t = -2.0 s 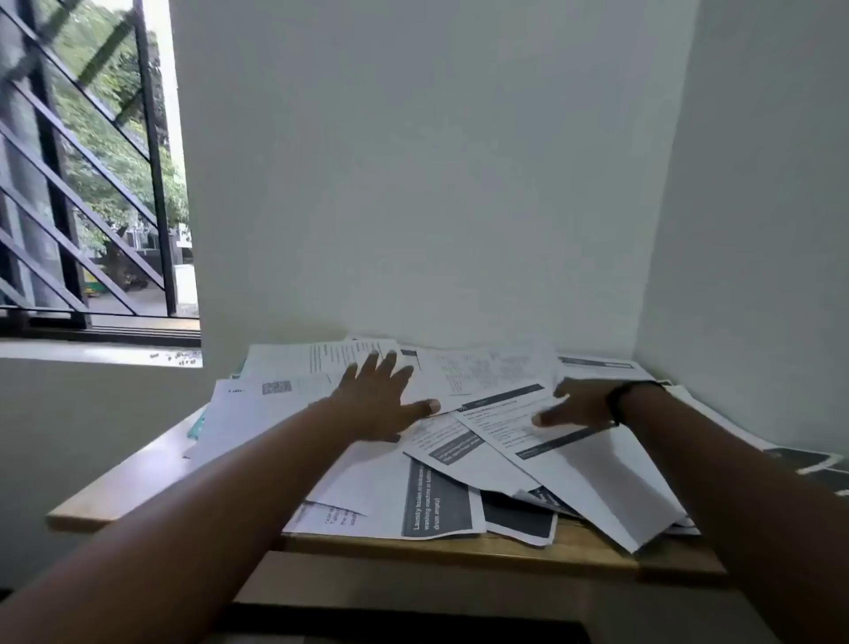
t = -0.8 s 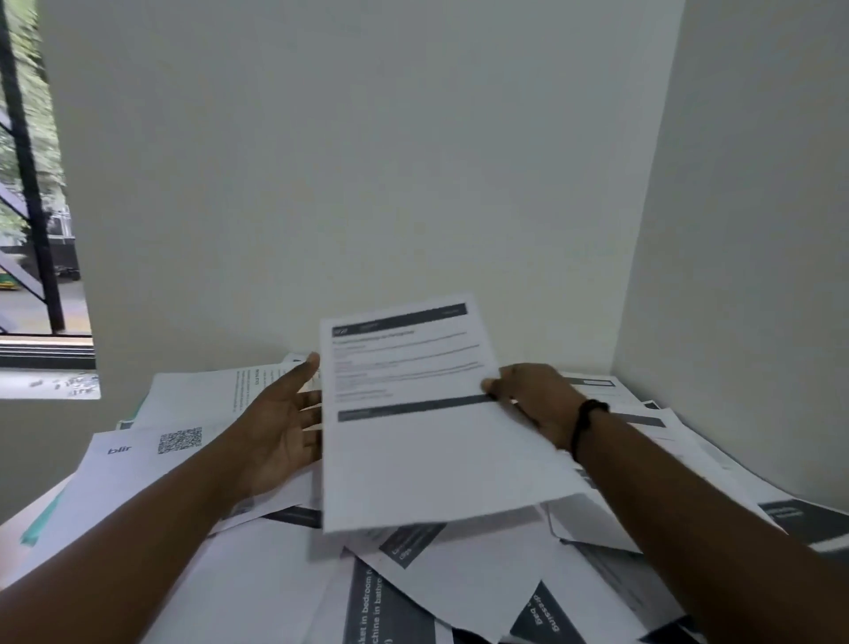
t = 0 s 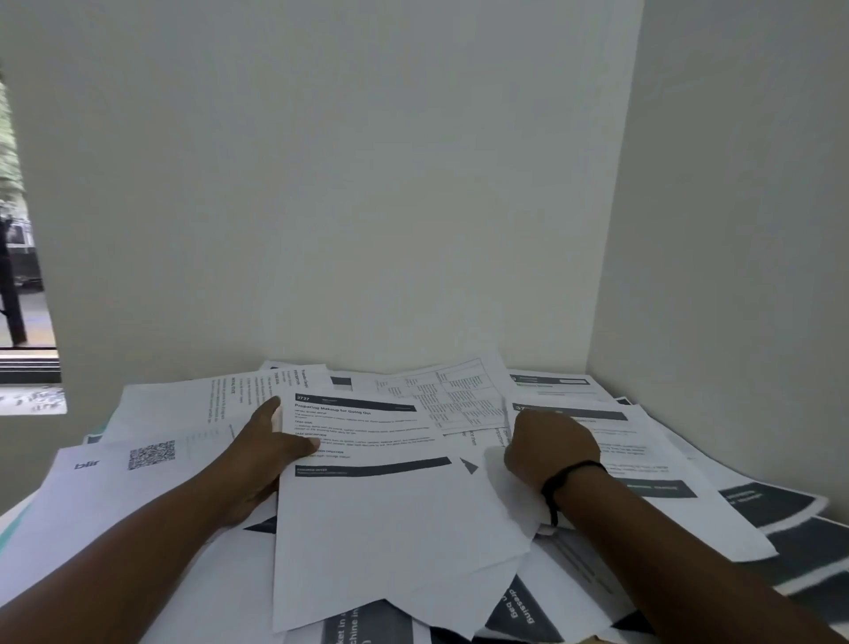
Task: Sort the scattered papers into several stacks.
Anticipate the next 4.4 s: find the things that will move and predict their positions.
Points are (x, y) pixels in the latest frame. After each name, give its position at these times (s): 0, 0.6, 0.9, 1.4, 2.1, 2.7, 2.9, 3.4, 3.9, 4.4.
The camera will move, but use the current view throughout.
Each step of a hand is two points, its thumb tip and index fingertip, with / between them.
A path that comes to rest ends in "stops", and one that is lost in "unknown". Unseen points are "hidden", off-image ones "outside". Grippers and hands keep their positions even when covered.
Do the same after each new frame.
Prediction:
sheet headed 3775: (634, 474) (372, 481) (364, 491) (393, 499) hidden hidden hidden hidden hidden hidden
plain text task sheet: hidden (597, 463) (597, 463) (630, 467) (373, 481) (356, 473) (352, 471) (343, 465) (323, 460) hidden
sheet with a printed table: (448, 396) (448, 396) (448, 396) (448, 396) (448, 396) (448, 396) (448, 396) (484, 329) (416, 323) (373, 493)
sheet with QR code and photo: (183, 462) (183, 462) (183, 462) (183, 462) (183, 462) (183, 462) (183, 462) (183, 462) (183, 462) (271, 456)
left hand: (322, 449)/(309, 406) (327, 434)/(333, 422) (314, 453)/(309, 404) (320, 457)/(324, 424) (303, 434)/(313, 418) (278, 446)/(301, 406) (270, 445)/(294, 414) (263, 441)/(284, 412) (276, 433)/(287, 416) (330, 438)/(334, 419)
right hand: (519, 435)/(518, 439) (292, 542)/(312, 508) (372, 406)/(408, 424) (518, 442)/(520, 446) (292, 447)/(299, 456) (492, 421)/(535, 424) (534, 425)/(549, 425) (581, 316)/(582, 309) (536, 300)/(528, 292) (426, 383)/(428, 380)

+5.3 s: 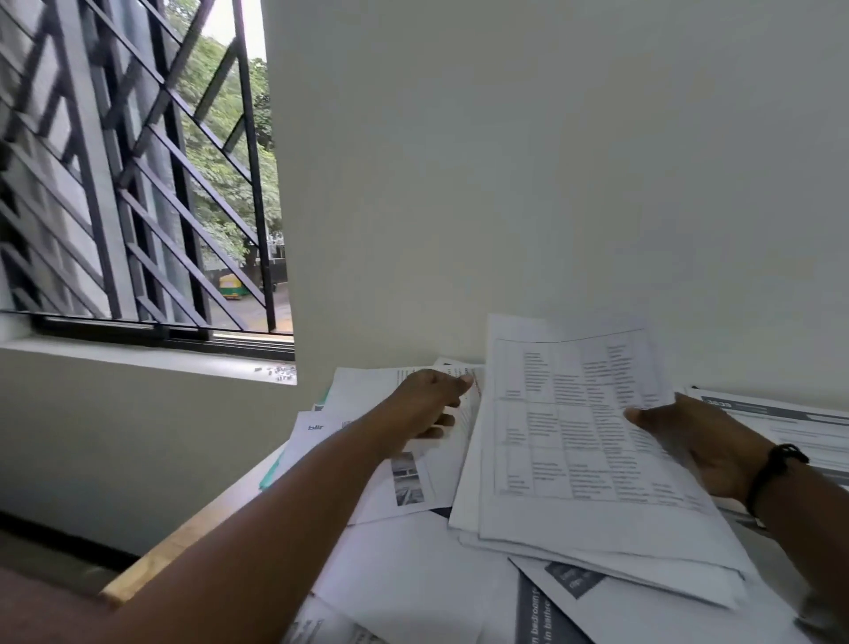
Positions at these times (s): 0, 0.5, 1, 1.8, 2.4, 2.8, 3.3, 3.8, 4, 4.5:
sheet with a printed table: (584, 438) (611, 452) (610, 459) (612, 451) (609, 424) (665, 523) hidden hidden hidden hidden
sheet with QR code and photo: (584, 465) (401, 464) (415, 467) (428, 444) (428, 259) (569, 395) (574, 434) (580, 448) (577, 446) (605, 429)
blinkit flyer sheet: (391, 564) (391, 564) (391, 564) (391, 564) (391, 564) (391, 564) (391, 564) (391, 564) (391, 564) (404, 545)
left hand: (470, 380)/(457, 391) (417, 446)/(399, 405) (440, 448)/(408, 394) (410, 369)/(416, 363) (360, 267)/(362, 267) (472, 406)/(477, 413) (509, 429)/(514, 409) (507, 417)/(508, 396) (509, 405)/(509, 393) (331, 465)/(293, 451)
right hand: (629, 425)/(602, 399) (646, 435)/(626, 428) (642, 435)/(629, 431) (647, 429)/(642, 433) (653, 415)/(627, 401) (656, 422)/(646, 419) (635, 399)/(610, 410) (617, 409)/(594, 393) (606, 411)/(585, 406) (655, 414)/(620, 396)

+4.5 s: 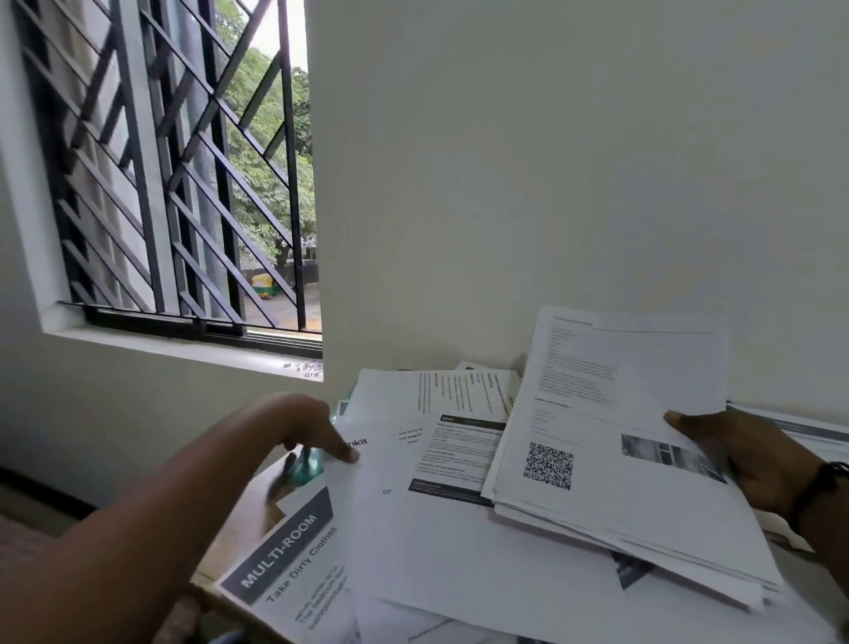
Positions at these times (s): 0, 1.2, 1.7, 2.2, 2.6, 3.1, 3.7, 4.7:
blinkit flyer sheet: (424, 538) hidden (576, 490) (588, 499) (596, 505) (603, 500) (599, 502) (761, 560)
papers with Task 2412 page: (427, 396) (427, 396) (427, 396) (427, 396) (429, 386) (439, 383) (401, 332) (738, 494)
right hand: (683, 425)/(647, 406) (638, 420)/(632, 417) (624, 431)/(611, 440) (631, 444)/(614, 434) (641, 462)/(635, 458) (642, 463)/(633, 458) (641, 464)/(636, 460) (673, 467)/(674, 470)

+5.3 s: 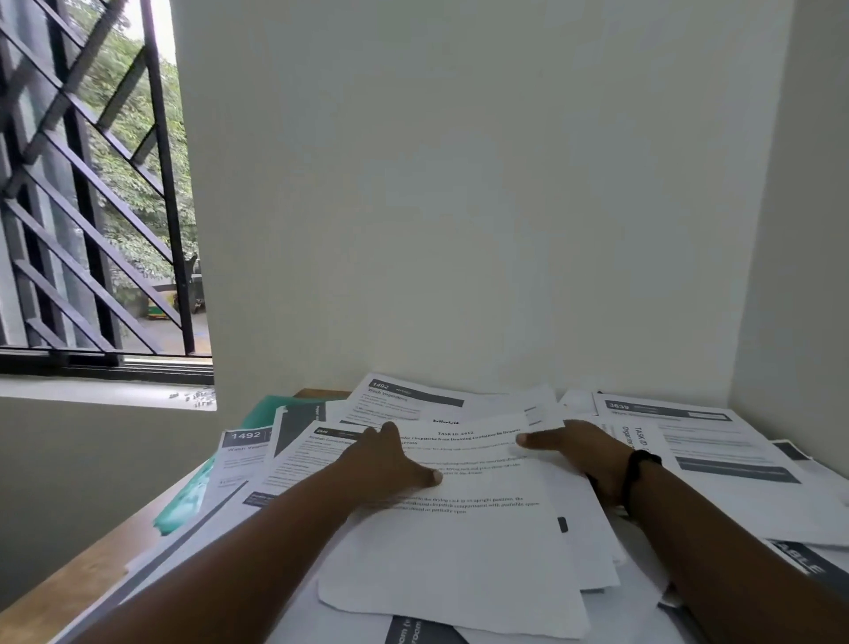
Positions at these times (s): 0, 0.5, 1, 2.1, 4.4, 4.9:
papers with Task 2412 page: (458, 518) (491, 458) (496, 310) (488, 379) hidden outside
left hand: (443, 478)/(394, 438) (407, 387)/(390, 394) (416, 295)/(419, 282) (454, 447)/(448, 414) unknown
right hand: (520, 450)/(511, 444) (530, 390)/(518, 370) (583, 269)/(573, 259) (517, 454)/(526, 444) (121, 570)/(185, 542) (224, 499)/(244, 481)

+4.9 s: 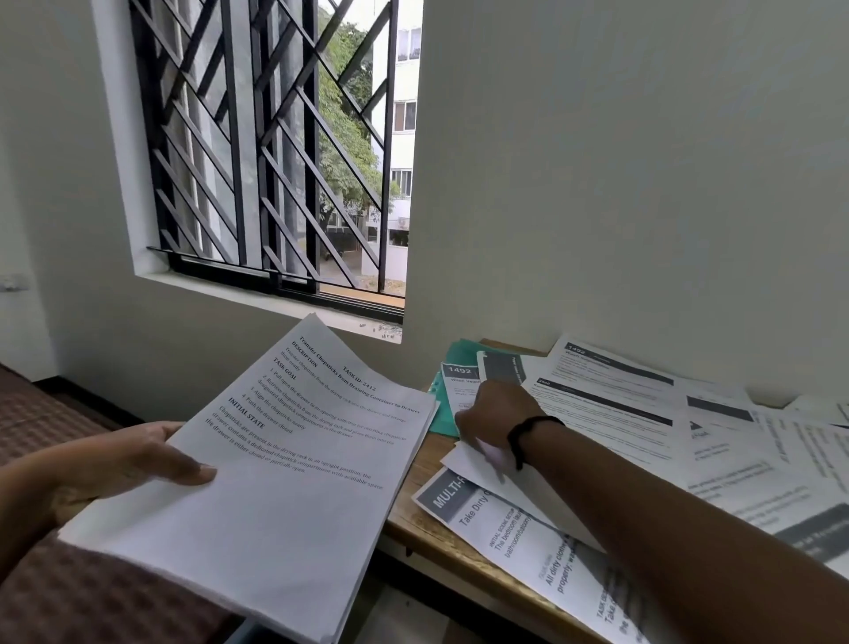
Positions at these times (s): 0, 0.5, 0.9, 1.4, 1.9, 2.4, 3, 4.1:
papers with Task 2412 page: (272, 471) (269, 467) (275, 471) (300, 461) (440, 463) (470, 465) (420, 465) hidden
Kitchen Consumables sheet: (597, 445) (597, 445) (597, 445) (599, 448) (677, 493) (666, 482) (638, 464) (616, 455)
MULTI-ROOM sheet: (550, 558) (550, 558) (550, 558) (558, 540) (628, 494) (643, 543) (644, 441) (644, 441)
left hand: (193, 503)/(231, 467) (184, 495)/(231, 451) (191, 496)/(238, 453) (229, 472)/(269, 437) (378, 453)/(401, 433) (419, 449)/(416, 397) (523, 402)/(513, 393) (550, 420)/(520, 375)
right hand: (465, 415)/(474, 405) (456, 436)/(465, 421) (444, 429)/(445, 410) (483, 396)/(474, 391) (567, 364)/(560, 348) (548, 339)/(562, 337) (721, 455)/(745, 458) (643, 445)/(665, 440)

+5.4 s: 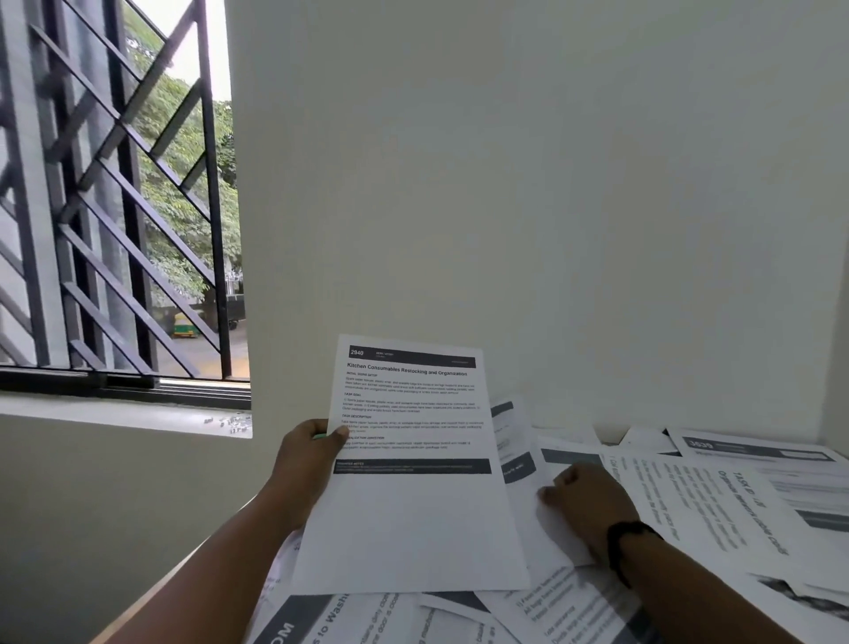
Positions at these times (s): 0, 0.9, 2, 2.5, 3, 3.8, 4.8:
1492 Wash Vegetables sheet: (531, 485) (523, 374) (442, 487) (403, 447) (375, 424) (365, 500) hidden
sheet headed 3793: (590, 611) (590, 611) (590, 611) (648, 616) (623, 440) (488, 512) (392, 426)
left hand: (342, 425)/(346, 426) (339, 428)/(344, 430) (380, 454)/(378, 434) (332, 424)/(337, 419) (311, 417)/(311, 411) (382, 433)/(395, 430) (330, 417)/(329, 407)
right hand: (547, 497)/(567, 499) (583, 446)/(574, 450) (529, 474)/(569, 475) (633, 557)/(643, 525) (679, 425)/(680, 434) (540, 459)/(533, 465) (587, 463)/(624, 484)

